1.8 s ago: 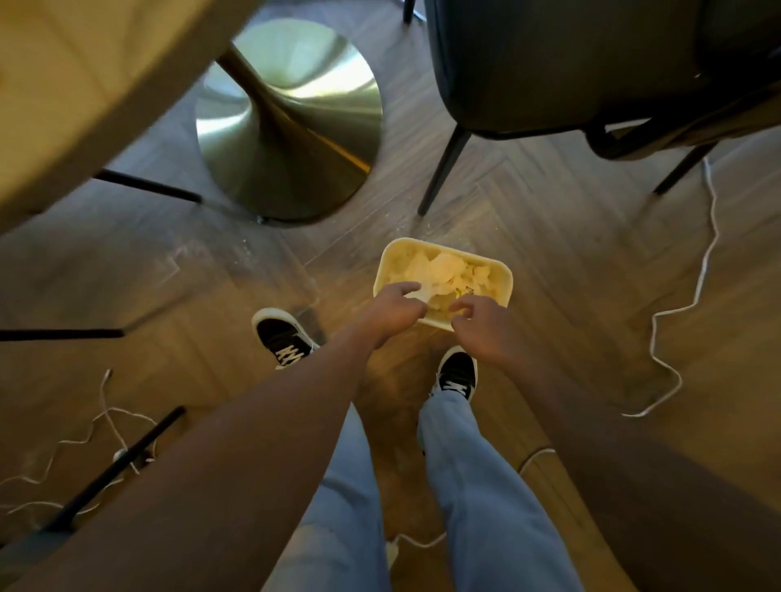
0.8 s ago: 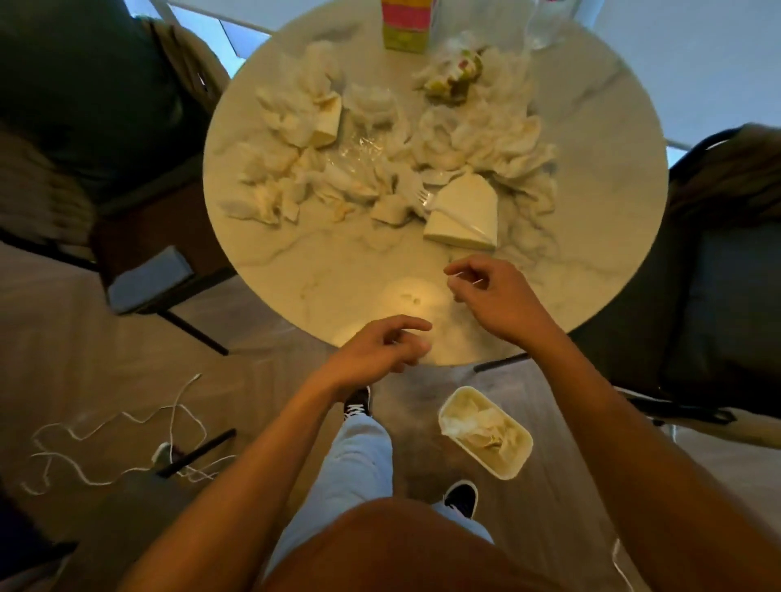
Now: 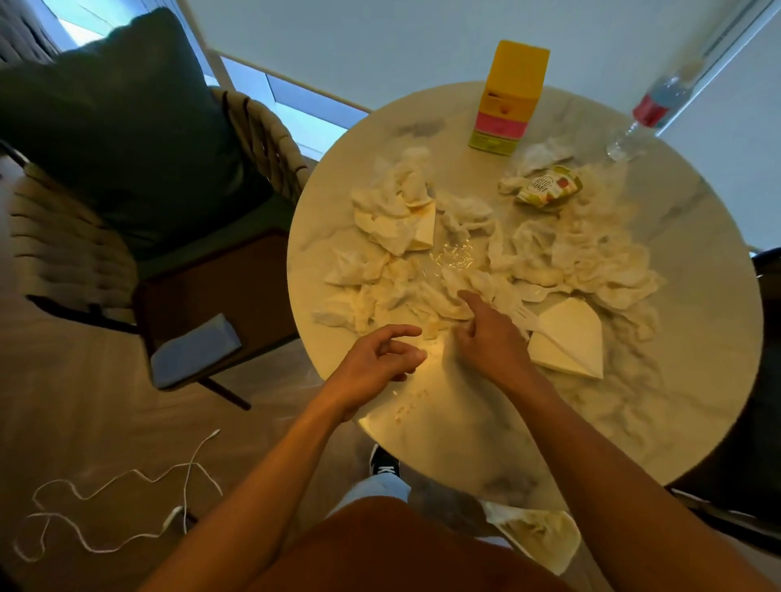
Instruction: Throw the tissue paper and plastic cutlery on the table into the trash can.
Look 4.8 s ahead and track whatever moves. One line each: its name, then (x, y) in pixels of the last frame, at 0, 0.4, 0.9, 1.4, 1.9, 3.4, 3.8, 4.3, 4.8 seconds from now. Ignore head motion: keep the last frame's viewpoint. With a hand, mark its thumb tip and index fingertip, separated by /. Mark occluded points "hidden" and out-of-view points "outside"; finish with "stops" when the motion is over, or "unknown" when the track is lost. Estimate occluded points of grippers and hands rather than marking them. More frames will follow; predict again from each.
crumpled white tissue: (447, 300) (448, 299) (375, 352) (397, 404) (592, 574) hidden hidden hidden hidden
crumpled white tissue: (422, 308) (416, 312) (409, 319) (424, 359) (589, 587) hidden hidden hidden hidden
crumpled white tissue: (376, 305) (376, 305) (376, 305) (376, 305) (376, 305) (376, 305) (376, 305) (380, 317) (403, 317)
left hand: (424, 353)/(425, 333) (420, 343)/(418, 308) (381, 364)/(384, 342) (394, 415)/(375, 415) outside/(582, 582) (548, 548)/(558, 542) (525, 549)/(541, 541) (374, 379)/(382, 369) (342, 332)/(331, 294)
right hand: (458, 323)/(456, 299) (464, 319)/(460, 320) (423, 322)/(416, 310) (457, 342)/(439, 341) outside/(614, 585) (583, 545)/(571, 525) (566, 530)/(554, 530) (381, 337)/(380, 300) (408, 330)/(411, 331)

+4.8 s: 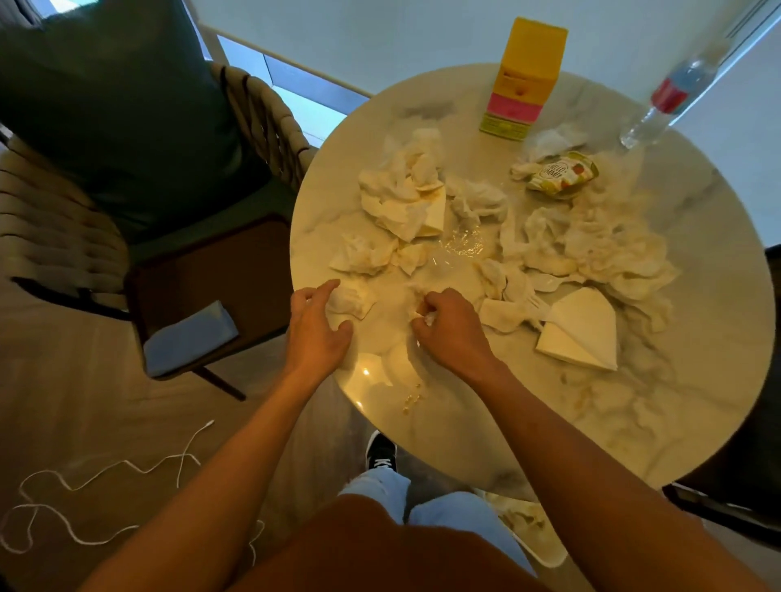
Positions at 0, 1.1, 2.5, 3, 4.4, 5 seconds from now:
crumpled white tissue: (412, 305) (667, 531) (583, 553) outside hidden hidden
crumpled white tissue: (350, 299) (614, 536) (544, 521) outside hidden hidden
crumpled white tissue: (502, 315) (502, 315) (502, 315) (502, 315) (471, 333) (418, 320)
left hand: (349, 320)/(337, 280) (624, 556)/(626, 544) (531, 533)/(539, 531) (653, 580)/(659, 577) (452, 342)/(460, 323) (430, 318)/(430, 302)
right hand: (417, 319)/(420, 319) (697, 567)/(690, 559) (577, 569)/(572, 550) outside/(695, 562) (493, 330)/(489, 328) (516, 296)/(532, 271)

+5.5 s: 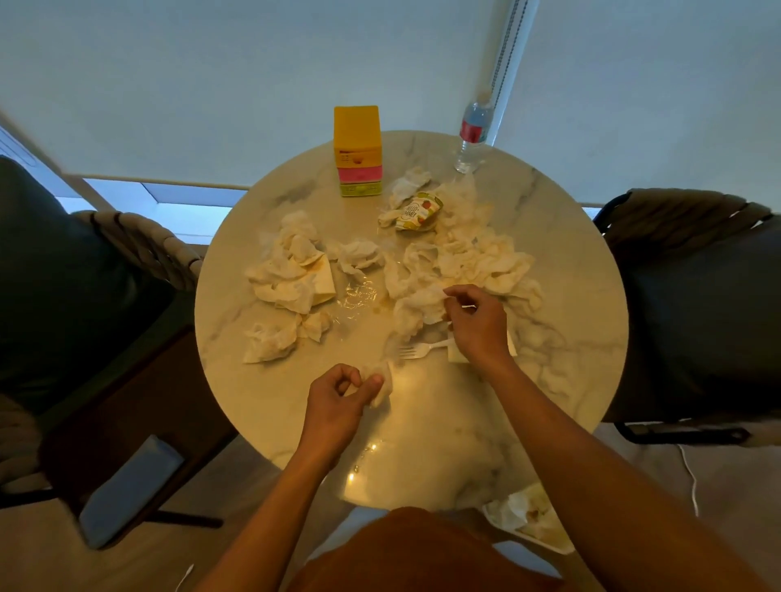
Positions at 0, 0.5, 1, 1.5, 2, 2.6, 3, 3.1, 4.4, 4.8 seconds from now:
crumpled white tissue: (375, 383) (538, 445) (643, 546) (555, 509) (518, 497) (552, 514) hidden hidden hidden hidden
crumpled white tissue: (421, 309) (588, 395) (654, 516) (575, 515) (558, 509) (586, 512) hidden hidden hidden hidden
crumpled white tissue: hidden hidden hidden hidden hidden hidden hidden hidden (433, 313) (397, 310)
crumpled white tissue: hidden hidden hidden hidden hidden hidden hidden hidden (486, 260) (468, 265)
left hand: (379, 377)/(364, 392) (536, 442)/(539, 434) (651, 547)/(643, 524) (558, 531)/(548, 494) (527, 533)/(521, 497) (559, 543)/(555, 526) (588, 546)/(586, 529) (580, 538)/(585, 524) (430, 350)/(431, 324) (400, 327)/(406, 325)
right hand: (451, 298)/(442, 291) (630, 397)/(616, 396) (684, 522)/(671, 514) (589, 535)/(582, 513) (572, 536)/(559, 515) (601, 533)/(586, 517) (634, 518)/(617, 502) (636, 498)/(617, 480) (446, 338)/(450, 319) (469, 292)/(465, 273)

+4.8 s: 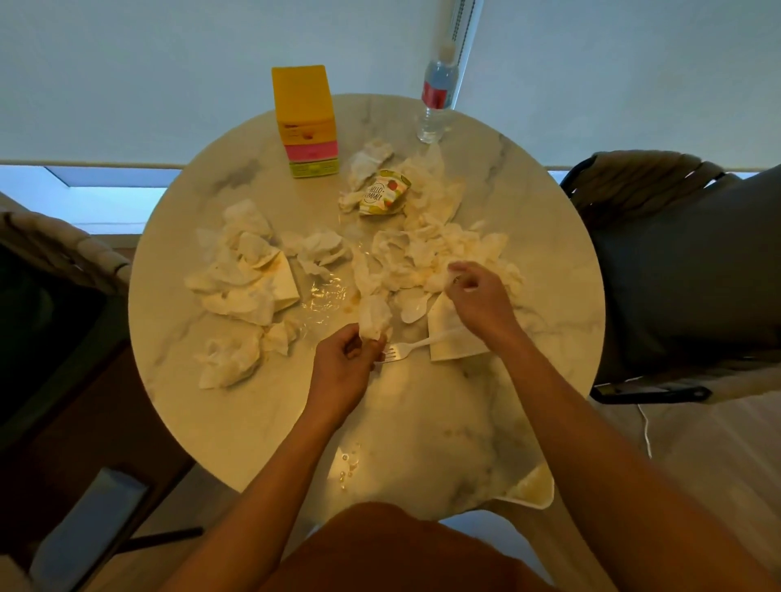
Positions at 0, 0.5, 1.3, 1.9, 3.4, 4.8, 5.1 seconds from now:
crumpled white tissue: (375, 317) (384, 342) (619, 492) (520, 471) hidden hidden hidden
crumpled white tissue: (451, 262) (467, 269) (648, 466) (549, 472) hidden hidden hidden
crumpled white tissue: hidden hidden hidden hidden hidden (394, 344) (378, 327)
crumpled white tissue: hidden hidden (489, 276) (489, 276) (489, 276) (489, 276) (473, 277)
left hand: (380, 337)/(386, 334) (399, 351)/(385, 361) (614, 493)/(607, 477) (519, 486)/(516, 465) (599, 495)/(624, 497) (409, 352)/(412, 324) (395, 325)/(396, 311)
right hand: (451, 287)/(445, 266) (477, 269)/(478, 266) (637, 470)/(632, 467) (543, 498)/(536, 485) (619, 465)/(607, 450) (417, 319)/(407, 346) (482, 284)/(476, 272)

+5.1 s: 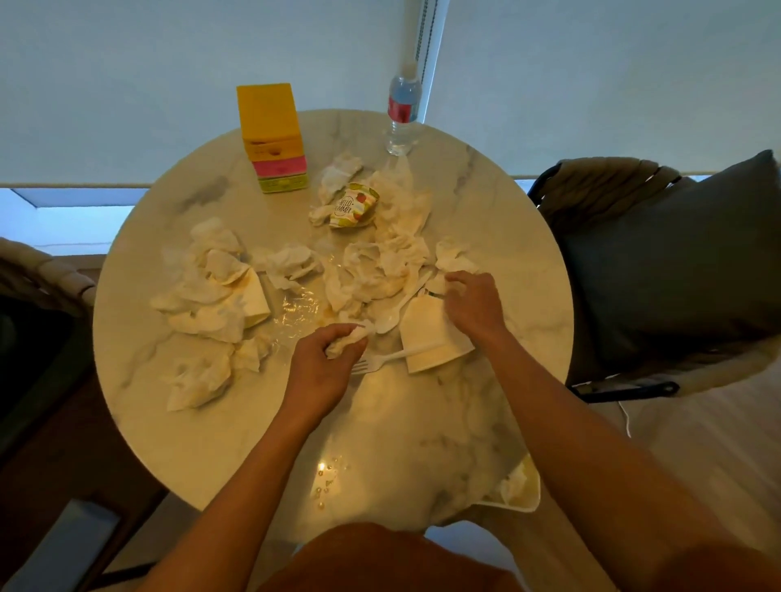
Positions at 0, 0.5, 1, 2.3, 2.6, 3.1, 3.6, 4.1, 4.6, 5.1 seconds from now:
crumpled white tissue: (348, 339) (371, 349) (527, 439) (495, 471) (506, 477) hidden hidden hidden hidden hidden
crumpled white tissue: (444, 284) (442, 287) (561, 418) (514, 489) (526, 490) hidden hidden hidden hidden hidden
crumpled white tissue: (453, 255) (453, 255) (453, 255) (453, 255) (453, 255) (453, 255) (453, 255) (450, 279) (394, 295) (316, 334)
left hand: (363, 337)/(364, 323) (391, 350)/(382, 326) (544, 445)/(546, 449) (505, 512)/(501, 477) (517, 512)/(509, 495) (581, 497)/(566, 517) (571, 530)/(576, 545) (392, 444)/(402, 450) (347, 360)/(351, 327) (307, 335)/(307, 320)
right hand: (451, 292)/(446, 280) (452, 304)/(460, 276) (594, 422)/(584, 417) (525, 506)/(520, 496) (542, 495)/(535, 491) (566, 469)/(559, 462) (582, 445)/(571, 432) (472, 311)/(457, 289) (407, 295)/(404, 293) (367, 298)/(368, 272)

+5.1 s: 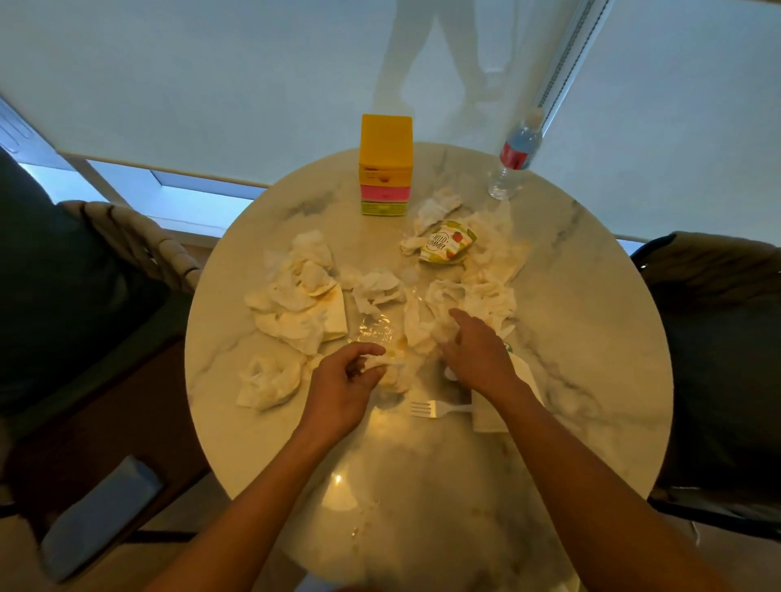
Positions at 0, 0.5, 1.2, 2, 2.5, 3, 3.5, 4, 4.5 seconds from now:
crumpled white tissue: (388, 366) (399, 394) outside (545, 570) (534, 572) (524, 567) (524, 567) hidden hidden
crumpled white tissue: (444, 327) (491, 356) outside (568, 589) outside outside outside hidden hidden
crumpled white tissue: (419, 323) (419, 323) (419, 323) (419, 323) (419, 323) (419, 323) (419, 323) (419, 323) (383, 378)
left hand: (383, 367)/(387, 353) (395, 394)/(392, 371) outside outside/(542, 552) outside/(535, 563) outside (562, 572)/(572, 568) (403, 445)/(412, 435) (377, 408)/(372, 364)
right hand: (445, 341)/(450, 313) (489, 352)/(484, 349) outside/(738, 587) outside/(563, 576) outside outside/(598, 586) (619, 511)/(600, 492) (443, 374)/(439, 338) (396, 389)/(394, 385)

